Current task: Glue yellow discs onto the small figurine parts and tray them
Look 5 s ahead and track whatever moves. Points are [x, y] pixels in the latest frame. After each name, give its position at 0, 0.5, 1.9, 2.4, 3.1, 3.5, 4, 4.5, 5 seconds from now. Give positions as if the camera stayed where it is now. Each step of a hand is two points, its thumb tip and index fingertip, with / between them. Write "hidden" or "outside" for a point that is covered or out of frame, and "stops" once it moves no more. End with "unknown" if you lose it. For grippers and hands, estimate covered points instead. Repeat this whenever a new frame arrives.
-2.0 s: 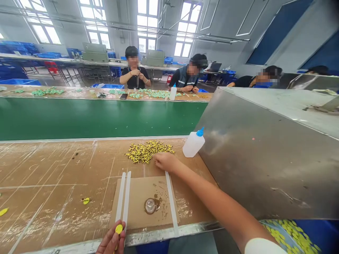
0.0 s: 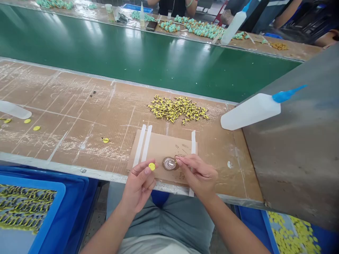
yellow disc: [152, 167] [151, 166] [168, 175] [168, 174] [168, 175] [169, 176] [169, 177] [173, 182] [174, 182]
small yellow and black figurine part: [175, 159] [178, 160] [174, 173] [174, 174] [173, 175] [171, 175] [171, 176] [175, 182] [176, 182]
left hand: [149, 167]/[153, 161] [149, 167]/[153, 160] [166, 175]/[171, 165] [165, 175]/[171, 166] [167, 176]/[170, 165] [168, 178]/[171, 167] [167, 181]/[171, 168] [171, 187]/[174, 172] [173, 188]/[175, 172]
right hand: [180, 164]/[180, 160] [183, 164]/[184, 160] [180, 174]/[187, 171] [178, 173]/[184, 171] [176, 176]/[182, 174] [176, 177]/[182, 176] [175, 182]/[182, 179] [178, 186]/[186, 187] [179, 188]/[187, 189]

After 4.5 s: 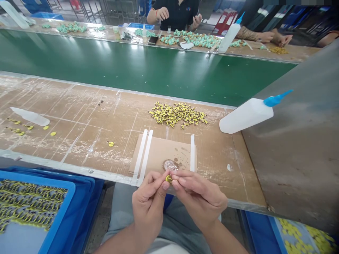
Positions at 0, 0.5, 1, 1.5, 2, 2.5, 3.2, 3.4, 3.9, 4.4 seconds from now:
yellow disc: [168, 179] [170, 179] [170, 177] [171, 178] [172, 179] [172, 179] [125, 172] [113, 168] [107, 159] hidden
small yellow and black figurine part: [171, 179] [171, 179] [173, 177] [175, 180] [175, 180] [175, 179] [126, 172] [114, 167] [108, 158] hidden
yellow disc: hidden hidden hidden hidden hidden hidden hidden hidden [97, 175] [81, 178]
left hand: [168, 185]/[170, 170] [169, 185]/[170, 171] [168, 183]/[169, 178] [170, 188]/[174, 185] [170, 187]/[173, 183] [168, 187]/[173, 184] [129, 181]/[131, 177] [118, 177]/[120, 171] [117, 167]/[116, 160] [81, 165]/[85, 151]
right hand: [174, 184]/[178, 183] [174, 186]/[179, 185] [176, 182]/[181, 181] [178, 185]/[184, 185] [178, 182]/[186, 181] [177, 183]/[184, 183] [133, 177]/[135, 175] [122, 171]/[124, 169] [117, 156]/[121, 153] [113, 146]/[111, 146]

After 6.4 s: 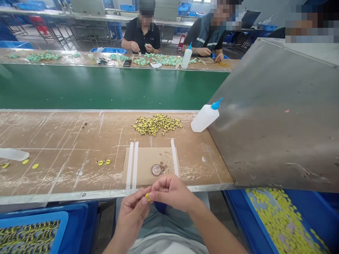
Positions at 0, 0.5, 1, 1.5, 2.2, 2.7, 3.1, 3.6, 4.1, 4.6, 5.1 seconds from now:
yellow disc: [148, 197] [145, 192] [144, 193] [142, 188] [135, 165] [135, 167] [135, 167] [135, 167] [134, 167] [146, 175] [151, 177]
small yellow and black figurine part: hidden hidden [163, 134] [163, 135] [161, 161] [159, 165] [157, 166] [159, 166] [158, 167] [157, 171] [153, 176]
left hand: [146, 195]/[149, 188] [145, 192]/[147, 185] [142, 193]/[144, 185] [143, 190]/[140, 184] [133, 166]/[135, 161] [133, 167]/[135, 163] [133, 168]/[135, 163] [133, 168]/[135, 162] [133, 168]/[135, 163] [143, 175]/[147, 170] [148, 176]/[155, 173]

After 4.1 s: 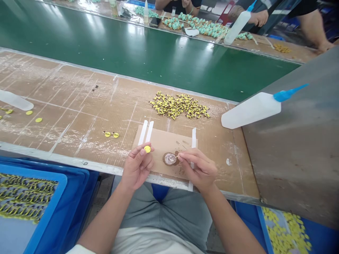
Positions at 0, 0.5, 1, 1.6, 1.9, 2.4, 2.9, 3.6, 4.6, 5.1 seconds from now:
yellow disc: [147, 149] [162, 162] [166, 166] [167, 165] [167, 167] [168, 168] [168, 171] [165, 169] [156, 172] [144, 169]
small yellow and black figurine part: [176, 156] [180, 162] [173, 166] [173, 165] [172, 166] [170, 168] [171, 170] [169, 171] [160, 171] [148, 168]
left hand: [146, 149]/[148, 144] [159, 162]/[165, 156] [165, 165]/[174, 163] [165, 165]/[174, 163] [167, 166]/[174, 162] [168, 171]/[172, 164] [168, 182]/[174, 165] [166, 179]/[172, 175] [153, 181]/[158, 178] [140, 180]/[140, 175]
right hand: [182, 160]/[182, 156] [186, 164]/[191, 158] [180, 170]/[182, 164] [180, 169]/[181, 165] [179, 170]/[180, 168] [178, 173]/[180, 171] [179, 177]/[182, 178] [179, 179]/[181, 179] [166, 179]/[166, 180] [149, 175]/[152, 169]

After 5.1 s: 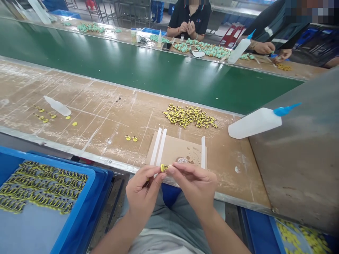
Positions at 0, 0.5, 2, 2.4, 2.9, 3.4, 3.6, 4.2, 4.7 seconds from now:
yellow disc: [163, 168] [152, 163] [139, 142] stops
small yellow and black figurine part: [166, 167] [155, 162] [138, 141] stops
yellow disc: hidden [133, 180] hidden [171, 183] [169, 184] [158, 173] [158, 171] [160, 168] [166, 151]
small yellow and black figurine part: hidden hidden hidden hidden hidden [197, 125] [193, 127] [193, 131] [197, 147]
left hand: [161, 175]/[163, 171] [151, 170]/[149, 166] [150, 176]/[159, 164] [167, 183]/[169, 176] [172, 187]/[169, 178] [163, 175]/[156, 168] [162, 173]/[156, 167] [162, 171]/[157, 164] [165, 152]/[165, 147]
right hand: [170, 171]/[174, 165] [155, 162]/[158, 158] [153, 181]/[148, 182] [174, 185]/[171, 183] [174, 189]/[173, 187] [199, 126]/[196, 125] [195, 128]/[193, 128] [192, 132]/[191, 131] [199, 147]/[198, 145]

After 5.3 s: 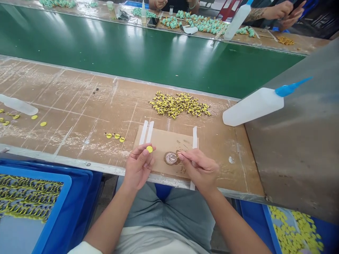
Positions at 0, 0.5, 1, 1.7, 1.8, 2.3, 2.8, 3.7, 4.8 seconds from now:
yellow disc: [149, 149] [149, 149] [149, 150] [163, 162] [164, 163] [163, 162] [165, 164] [166, 167] [162, 174]
small yellow and black figurine part: [177, 153] [180, 155] [177, 155] [169, 162] [169, 162] [167, 163] [167, 165] [170, 168] [166, 174]
left hand: [148, 149]/[150, 144] [148, 150]/[150, 144] [146, 150]/[149, 145] [161, 161]/[168, 156] [162, 161]/[169, 157] [162, 162]/[167, 157] [163, 164]/[167, 158] [167, 174]/[171, 165] [159, 180]/[165, 178]
right hand: [182, 158]/[181, 154] [183, 158]/[185, 154] [182, 159]/[182, 156] [174, 163]/[179, 159] [174, 164]/[179, 160] [171, 166]/[175, 161] [171, 169]/[175, 166] [174, 173]/[181, 174] [169, 179]/[174, 179]

